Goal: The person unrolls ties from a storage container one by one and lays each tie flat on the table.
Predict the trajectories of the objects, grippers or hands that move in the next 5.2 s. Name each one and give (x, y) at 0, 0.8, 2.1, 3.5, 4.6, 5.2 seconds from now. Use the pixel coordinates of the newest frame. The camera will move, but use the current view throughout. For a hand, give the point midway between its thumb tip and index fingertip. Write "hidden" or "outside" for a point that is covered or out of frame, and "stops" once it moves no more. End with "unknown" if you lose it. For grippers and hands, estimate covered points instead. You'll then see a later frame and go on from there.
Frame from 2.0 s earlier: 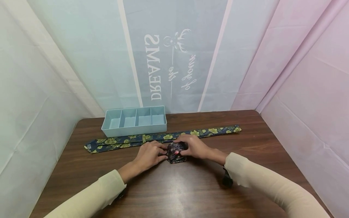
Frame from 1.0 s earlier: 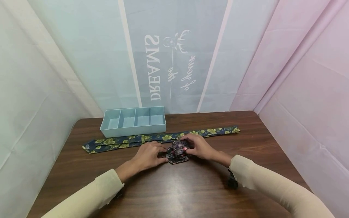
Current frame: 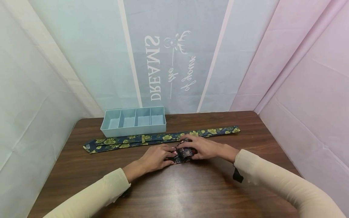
left hand: (178, 160) (177, 160) (172, 161) (189, 159) (179, 161) (171, 161)
right hand: (186, 155) (186, 152) (197, 152) stops

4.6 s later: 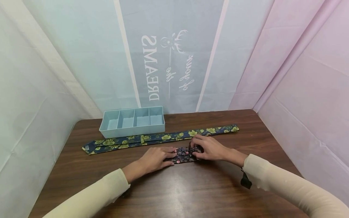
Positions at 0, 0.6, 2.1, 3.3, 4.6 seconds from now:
dark tie with pink flowers: (182, 154) (177, 155) (183, 155) (179, 154) (171, 155)
left hand: (178, 160) (170, 161) (186, 158) (181, 159) (170, 159)

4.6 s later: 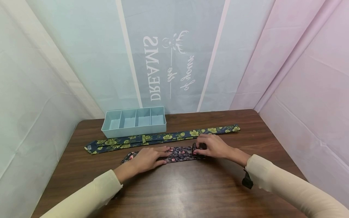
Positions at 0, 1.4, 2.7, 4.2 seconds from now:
dark tie with pink flowers: (172, 154) (161, 153) (180, 153) (154, 152)
left hand: (171, 159) (190, 156) (181, 157) (187, 154)

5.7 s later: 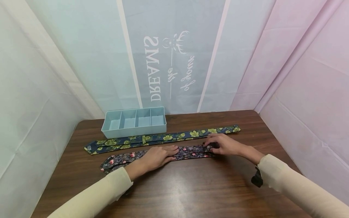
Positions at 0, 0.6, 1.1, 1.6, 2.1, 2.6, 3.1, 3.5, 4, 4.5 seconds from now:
dark tie with pink flowers: (178, 153) (178, 152) (178, 152) (154, 152) (153, 152) (153, 152) (164, 153) (164, 153) (164, 154) (172, 153)
left hand: (179, 156) (178, 155) (178, 155) (187, 155) (187, 157) (186, 157) (183, 156) (180, 156) (178, 156) (174, 156)
right hand: (210, 149) (210, 150) (213, 149) (213, 152) (213, 153) (218, 154) (222, 152) (222, 152) (227, 153) (228, 151)

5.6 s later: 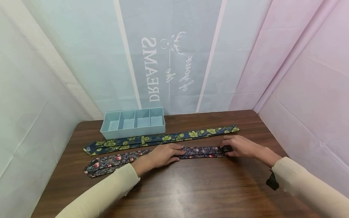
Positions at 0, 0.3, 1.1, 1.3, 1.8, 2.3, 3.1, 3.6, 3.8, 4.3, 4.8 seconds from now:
left hand: (185, 157) (183, 157) (178, 158) (177, 155) (177, 154) (175, 154) (171, 156) (169, 155) (167, 155) (161, 156) (156, 157)
right hand: (227, 153) (227, 152) (229, 148) (230, 145) (233, 146) (235, 147) (235, 149) (238, 148) (237, 149) (237, 148) (239, 149)

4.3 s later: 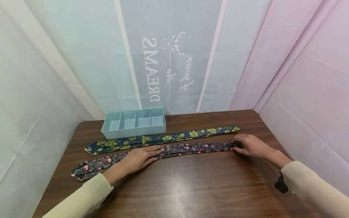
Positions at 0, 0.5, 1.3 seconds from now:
left hand: (161, 156) (156, 157) (150, 157)

